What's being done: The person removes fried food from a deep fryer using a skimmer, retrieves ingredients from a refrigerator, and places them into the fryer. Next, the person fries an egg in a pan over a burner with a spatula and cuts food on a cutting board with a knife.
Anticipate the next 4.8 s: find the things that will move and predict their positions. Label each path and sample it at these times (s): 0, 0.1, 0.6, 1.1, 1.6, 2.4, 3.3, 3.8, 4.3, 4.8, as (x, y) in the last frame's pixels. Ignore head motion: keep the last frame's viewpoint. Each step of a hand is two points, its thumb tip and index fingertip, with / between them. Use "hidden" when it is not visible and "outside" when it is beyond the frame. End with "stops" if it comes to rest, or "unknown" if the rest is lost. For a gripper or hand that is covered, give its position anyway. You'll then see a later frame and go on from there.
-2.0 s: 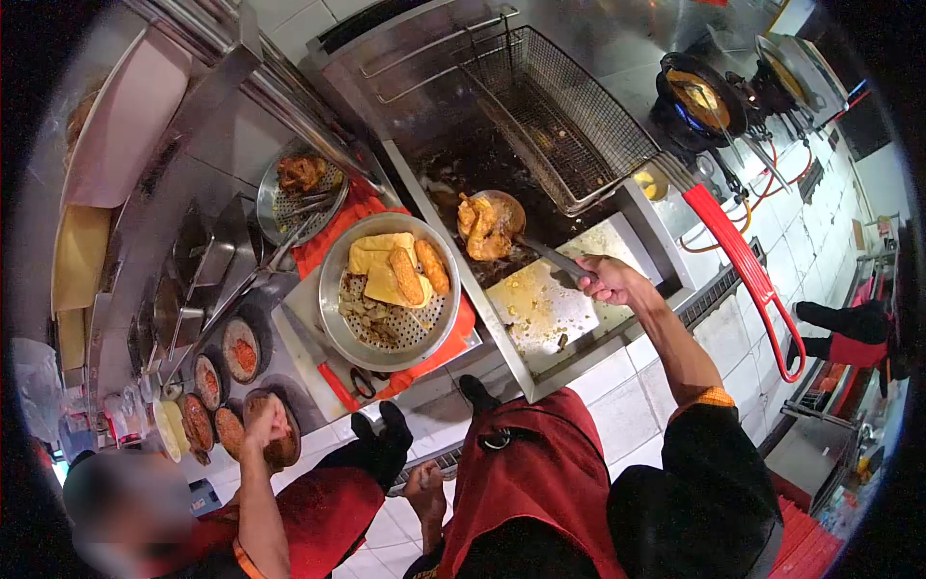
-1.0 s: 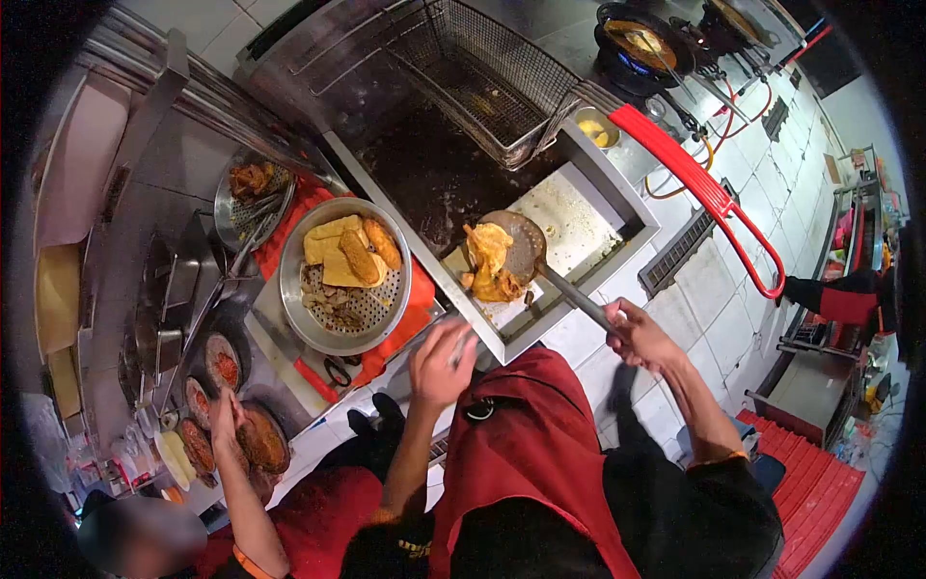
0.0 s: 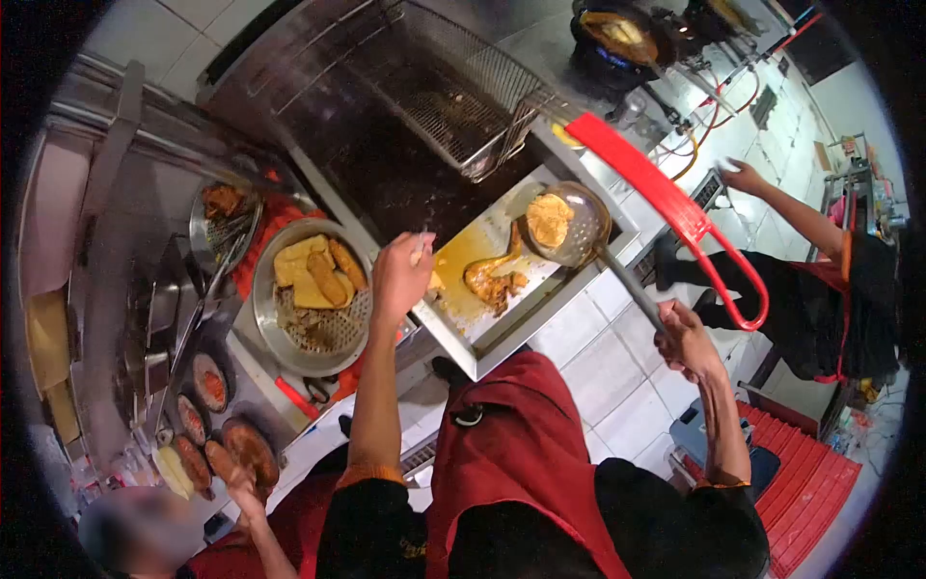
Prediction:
metal skimmer with dark handle: (599, 250) (603, 253) (520, 315) (518, 298) (428, 223) (441, 235) (410, 202) (385, 200) (369, 186) (374, 189)
round golden fried patty: (548, 220) (546, 218) (476, 310) stops
left hand: (428, 247)/(430, 238) (431, 255)/(434, 246) (396, 320)/(398, 306) (392, 359)/(396, 349) (382, 407)/(383, 399) (375, 436)/(377, 429) (372, 443)/(373, 438) (366, 453)/(370, 448) (371, 461)/(374, 460) (375, 462)/(384, 461)
right hand: (666, 309)/(660, 317) (667, 313)/(660, 319) (600, 361)/(601, 348) (615, 363)/(616, 346) (476, 246)/(483, 236) (492, 239)/(498, 254) (446, 228)/(447, 235) (405, 200)/(404, 202) (398, 198)/(395, 200) (412, 209)/(409, 208)

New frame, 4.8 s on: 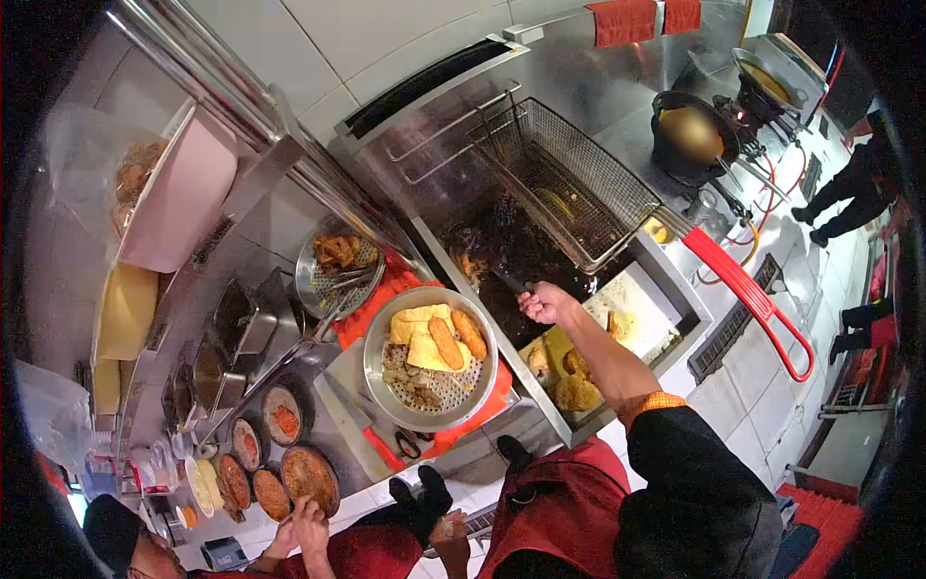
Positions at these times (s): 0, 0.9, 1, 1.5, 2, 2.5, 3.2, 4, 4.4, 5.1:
metal skimmer with dark handle: (491, 269) (492, 263) (490, 263) (556, 308) (561, 318) (583, 356) (371, 389) (342, 302) (315, 308) (289, 311)
small brown fried strip: (470, 266) (468, 258) (469, 254) (536, 300) (540, 308) (554, 345) (341, 383) hidden hidden hidden
left hand: (455, 518)/(462, 518) (460, 518)/(463, 519) (459, 516)/(463, 518) (452, 503)/(456, 499) (452, 505)/(454, 500) (460, 508)/(463, 504) (418, 523)/(422, 518) (388, 481)/(391, 469) (358, 351)/(370, 356) (317, 348)/(320, 354)
right hand: (523, 293)/(520, 291) (521, 289)/(518, 287) (526, 297)/(521, 290) (605, 346)/(596, 354) (600, 361)/(599, 367) (630, 399)/(620, 403) (451, 435)/(447, 448) (383, 349)/(384, 328) (361, 377)/(350, 346) (360, 235)/(363, 232)

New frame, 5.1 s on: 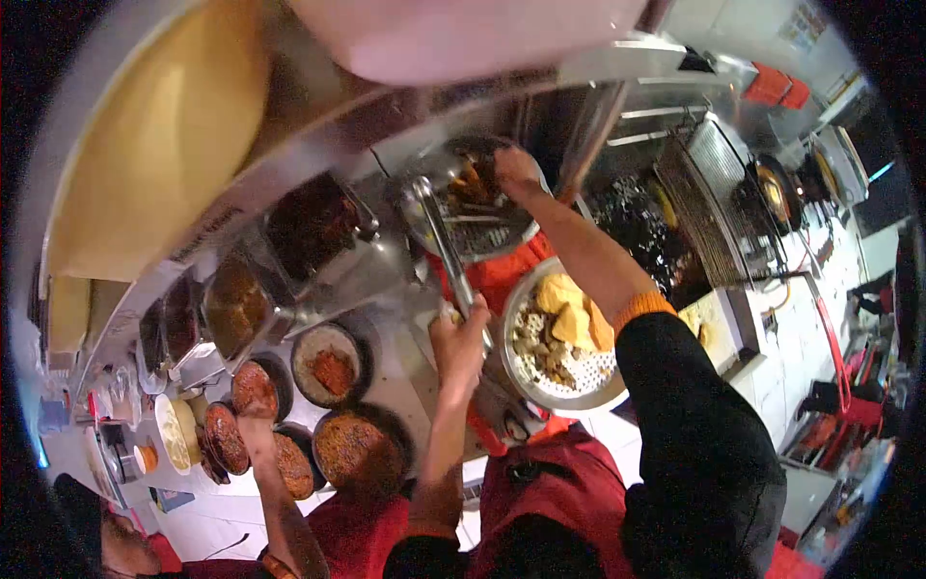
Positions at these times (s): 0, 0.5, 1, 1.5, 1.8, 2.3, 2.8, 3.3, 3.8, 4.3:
metal skimmer with dark handle: (441, 239) (464, 245) (519, 271) (531, 295) (534, 302) (701, 320) (673, 269) (659, 269) (659, 249) (670, 255)
small golden fried chunk: hidden hidden (633, 350) (638, 355) (610, 367) (590, 371) stops
left hand: (480, 302)/(479, 310) (491, 303)/(484, 304) (537, 321)/(533, 321) (548, 343)/(547, 351) (569, 372)/(564, 376) (672, 465)/(659, 464) (627, 462)/(622, 468) (602, 471)/(600, 475) (586, 484)/(585, 487) (589, 487)/(590, 488)
right hand: (498, 168)/(500, 166) (612, 397)/(608, 385) (670, 361)/(670, 347) (670, 373)/(676, 349) (661, 387)/(658, 365) (726, 418)/(718, 408) (689, 317)/(689, 298) (660, 278)/(655, 276) (657, 273)/(664, 270) (677, 301)/(684, 278)

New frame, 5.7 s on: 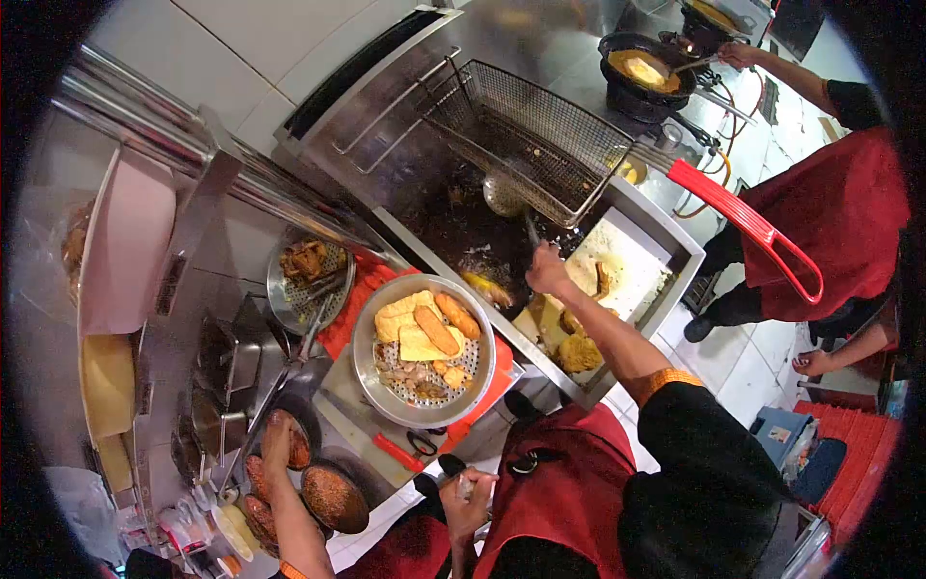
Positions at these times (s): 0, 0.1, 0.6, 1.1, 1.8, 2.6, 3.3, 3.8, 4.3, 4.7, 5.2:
metal skimmer with dark handle: (522, 211) (515, 204) (487, 223) (511, 267) (520, 269) (506, 339) (468, 213) (448, 214) (462, 226) (475, 222) (462, 228)
small fried nugget: hidden hidden hidden (474, 243) (468, 272) (451, 343) (469, 377) stops
left hand: (487, 476)/(492, 481) (483, 477)/(489, 482) (479, 479)/(487, 485) (482, 472)/(490, 476) (507, 454)/(510, 458) (427, 390)/(421, 382) (424, 431)/(420, 422) (419, 463)/(416, 459) (422, 462)/(420, 458) (429, 465)/(422, 456) (431, 470)/(429, 469)
right hand: (531, 270)/(541, 250) (524, 259)/(532, 235) (513, 261)/(513, 245) (553, 310)/(550, 296) (575, 317)/(562, 292) (623, 411)/(597, 373) (520, 262)/(502, 233) (488, 243)/(477, 222) (495, 256)/(491, 242) (505, 254)/(505, 231) (487, 257)/(484, 231)

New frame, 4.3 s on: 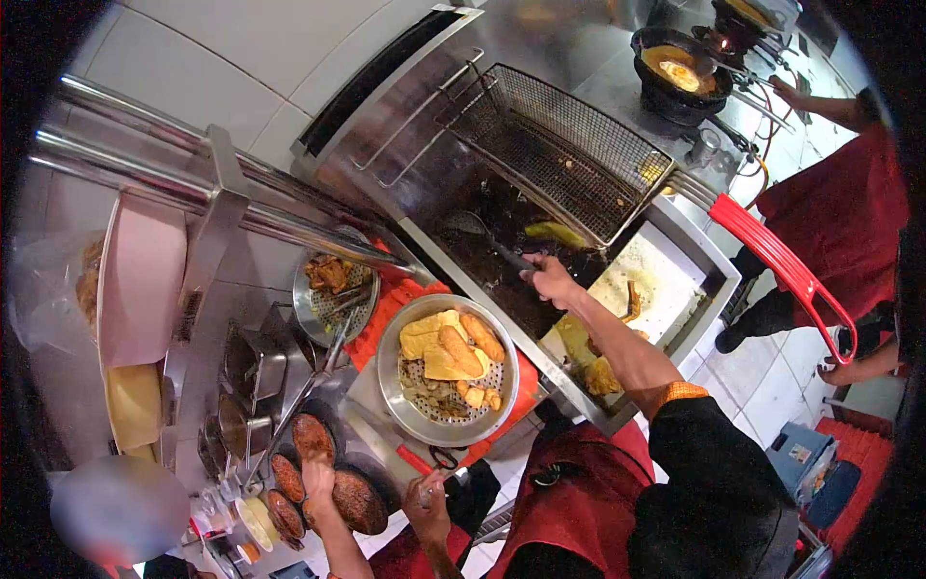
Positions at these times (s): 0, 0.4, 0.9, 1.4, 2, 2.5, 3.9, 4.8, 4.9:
metal skimmer with dark handle: (491, 240) (502, 237) (488, 242) (499, 250) (507, 259) (528, 281) (606, 299) (527, 339) (551, 263)
small fried nugget: hidden hidden hidden (462, 243) (471, 258) (490, 281) (545, 307) (477, 388) (477, 388)
left hand: (440, 482)/(438, 477) (445, 486)/(440, 476) (448, 490)/(446, 488) (451, 487)/(450, 484) (457, 486)/(454, 482) (461, 481)/(459, 473) (457, 469)/(454, 463) (449, 449)/(444, 440) (448, 464)/(443, 455)
right hand: (524, 273)/(520, 258) (534, 271)/(535, 247) (515, 273)/(513, 245) (530, 270)/(531, 265) (549, 289)/(545, 287) (573, 332)/(567, 326) (673, 363)/(659, 354) (610, 462)/(604, 430) (621, 435)/(627, 397)

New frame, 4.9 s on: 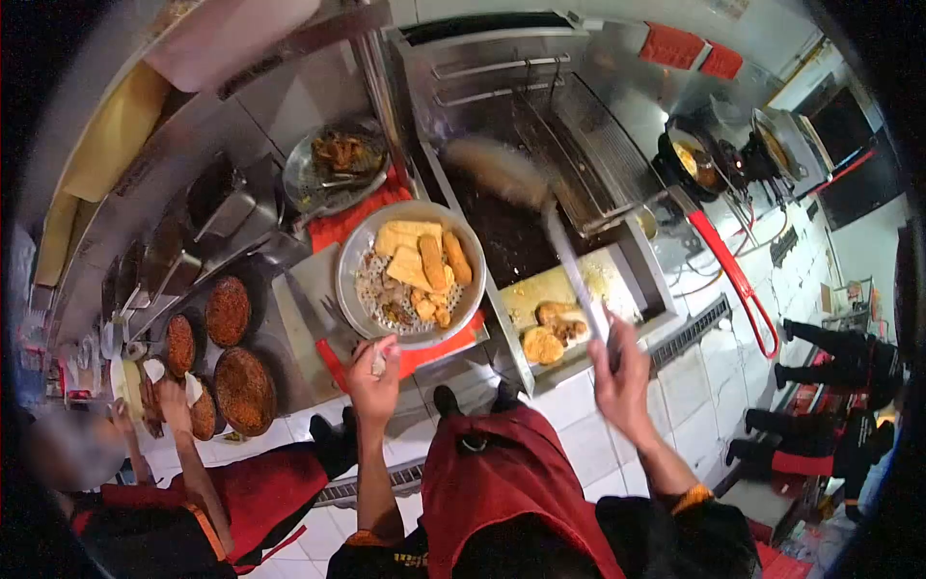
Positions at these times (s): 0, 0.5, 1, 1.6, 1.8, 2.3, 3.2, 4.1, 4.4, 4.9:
metal skimmer with dark handle: (551, 217) (593, 171) stops
fried chicken leg: (560, 317) (560, 317) (560, 317) hidden hidden hidden (558, 315) (378, 192) (294, 169) (319, 177)
metal tongs: (344, 181) (344, 181) (344, 181) (344, 181) (330, 181) (327, 182) (582, 300) (404, 186) (315, 157) (397, 246)
left hand: (395, 349)/(392, 340) (378, 379)/(378, 371) (394, 385)/(389, 378) (331, 436)/(330, 432) (318, 466)/(316, 464) (324, 448)/(317, 440) (389, 439)/(387, 431) (324, 385)/(319, 379) (314, 381)/(309, 378) (338, 363)/(324, 367)
right hand: (596, 339)/(610, 305) (640, 208)/(627, 218) (568, 315)/(569, 303) (355, 201)/(359, 194) (348, 177)/(346, 163) (342, 179)/(341, 170) (607, 304)/(601, 292) (456, 205)/(439, 178) (337, 157)/(330, 143) (435, 254)/(423, 230)

